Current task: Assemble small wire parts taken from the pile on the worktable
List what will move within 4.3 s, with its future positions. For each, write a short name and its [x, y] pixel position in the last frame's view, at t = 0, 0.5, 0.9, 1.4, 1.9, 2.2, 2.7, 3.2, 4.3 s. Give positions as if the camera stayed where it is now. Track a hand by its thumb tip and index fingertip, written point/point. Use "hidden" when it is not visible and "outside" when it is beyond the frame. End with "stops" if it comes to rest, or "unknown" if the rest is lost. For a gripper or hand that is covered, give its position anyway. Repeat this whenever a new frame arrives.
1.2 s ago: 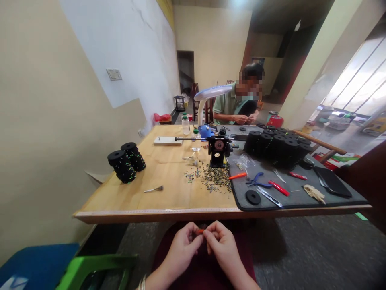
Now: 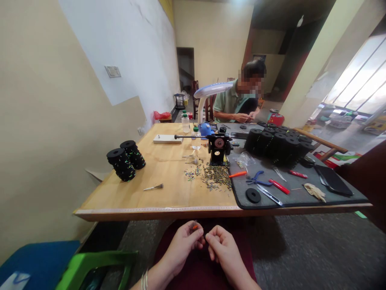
left hand: [206, 229]/[202, 232] [206, 230]/[202, 233] [206, 229]/[203, 232] [206, 229]/[203, 232] [205, 233]/[203, 237] [205, 235]/[205, 239] [206, 236]/[206, 241] [203, 229]/[201, 234] [207, 228]/[206, 231]
right hand: [205, 231]/[209, 242] [202, 233]/[207, 244] [204, 232]/[209, 241] [203, 233]/[208, 243] [204, 229]/[207, 235] [207, 227]/[209, 235] [208, 227]/[211, 236] [209, 227]/[212, 234] [211, 234]/[215, 242]

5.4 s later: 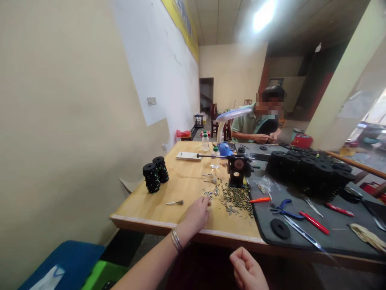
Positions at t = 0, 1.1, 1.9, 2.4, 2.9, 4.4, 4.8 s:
white-stemmed wire threader bundle with dark beads: [176, 203] [216, 266] [223, 265] [220, 272] [220, 270] [222, 261] [216, 254]
left hand: [206, 211]/[212, 202] [223, 257]/[218, 259] [228, 261]/[221, 262] [226, 257]/[222, 261] [226, 257]/[222, 260] [230, 268]/[229, 275] [225, 254]/[226, 259]
right hand: [233, 253]/[235, 264] [227, 254]/[230, 267] [226, 255]/[230, 265] [227, 259]/[230, 274] [225, 263]/[230, 278] [232, 256]/[235, 269] [224, 275]/[229, 282]

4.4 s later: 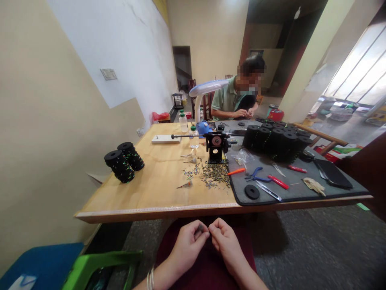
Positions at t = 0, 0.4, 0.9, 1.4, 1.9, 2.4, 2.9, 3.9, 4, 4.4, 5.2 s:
white-stemmed wire threader bundle with dark beads: [200, 230] [194, 226] [186, 222] [192, 223] [196, 226] [182, 196] [180, 195] [175, 192] stops
left hand: [209, 233]/[208, 238] [204, 222]/[205, 226] [196, 219]/[198, 221] [206, 225]/[205, 230] [205, 226]/[205, 232] [184, 198]/[186, 202] [188, 183]/[189, 182] [209, 224]/[205, 224] stops
right hand: [210, 223]/[213, 232] [204, 239]/[209, 243] [212, 233]/[216, 237] [209, 233]/[213, 240] [204, 227]/[203, 221] [212, 222]/[218, 229] [217, 221]/[221, 228] [210, 229]/[214, 237] [208, 230]/[212, 238] stops

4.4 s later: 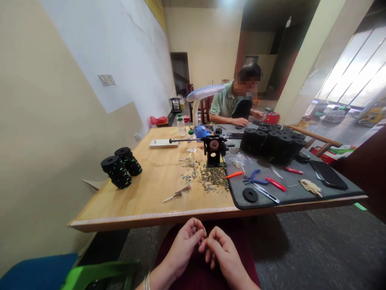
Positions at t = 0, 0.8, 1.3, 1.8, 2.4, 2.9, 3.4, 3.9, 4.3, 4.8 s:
left hand: [207, 230]/[202, 230] [207, 230]/[203, 231] [207, 230]/[202, 231] [207, 229]/[202, 231] [207, 229]/[203, 230] [205, 232]/[203, 230] [207, 233]/[205, 229] [203, 223]/[201, 229] [195, 216]/[193, 221] [190, 218]/[189, 224]
right hand: [206, 235]/[209, 244] [205, 236]/[210, 244] [205, 235]/[210, 243] [205, 236]/[210, 244] [206, 235]/[210, 243] [206, 231]/[208, 240] [207, 231]/[209, 238] [205, 233]/[206, 242] [224, 225]/[220, 227] [234, 222]/[230, 222]

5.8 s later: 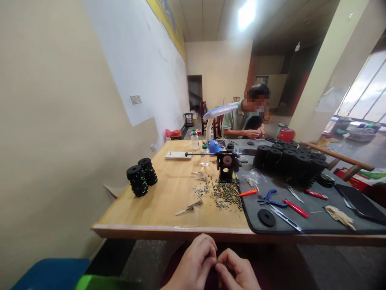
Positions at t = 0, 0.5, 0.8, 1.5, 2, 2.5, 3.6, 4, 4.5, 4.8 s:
white-stemmed wire threader bundle with dark beads: [185, 210] [185, 210] [189, 209] [212, 265] [217, 268] [218, 258] [215, 266] [215, 266] [215, 268] [215, 263]
left hand: [214, 257]/[215, 267] [197, 223]/[197, 227] [186, 212]/[189, 212] [217, 252]/[211, 255] [224, 264]/[214, 265] [218, 264]/[214, 268] [221, 255]/[216, 258] [221, 255]/[216, 259] [225, 257]/[218, 262] [226, 260]/[219, 265]
right hand: [214, 263]/[216, 274] [224, 257]/[228, 268] [228, 252]/[230, 263] [224, 250]/[225, 261] [222, 252]/[225, 263] [220, 254]/[221, 264] [221, 255]/[224, 269] [220, 256]/[223, 269] [221, 253]/[222, 263] [222, 250]/[224, 261]

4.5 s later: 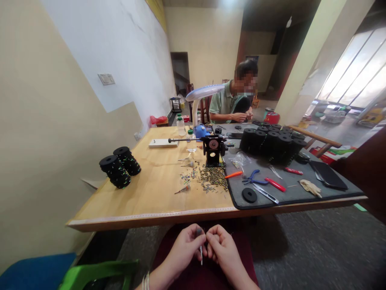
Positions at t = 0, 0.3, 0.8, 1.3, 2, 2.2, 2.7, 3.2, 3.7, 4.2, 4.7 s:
white-stemmed wire threader bundle with dark beads: [201, 244] [200, 240] [199, 235] [198, 232] [185, 231] [191, 238] [195, 233] [197, 233] [193, 232] [188, 229] [164, 194]
left hand: [210, 234]/[204, 238] [211, 236]/[205, 241] [209, 238]/[205, 241] [208, 236]/[207, 234] [194, 225]/[194, 224] [201, 239]/[202, 235] [208, 232]/[206, 237] [207, 232]/[205, 237] [200, 234]/[197, 239] [194, 227]/[198, 220] [166, 197]/[169, 199]
right hand: [206, 231]/[208, 238] [207, 228]/[209, 237] [209, 229]/[211, 236] [207, 233]/[210, 238] [213, 238]/[217, 241] [212, 235]/[217, 241] [210, 237]/[215, 243] [206, 231]/[205, 227] [204, 247]/[203, 253] [211, 233]/[214, 241] [210, 234]/[212, 242]

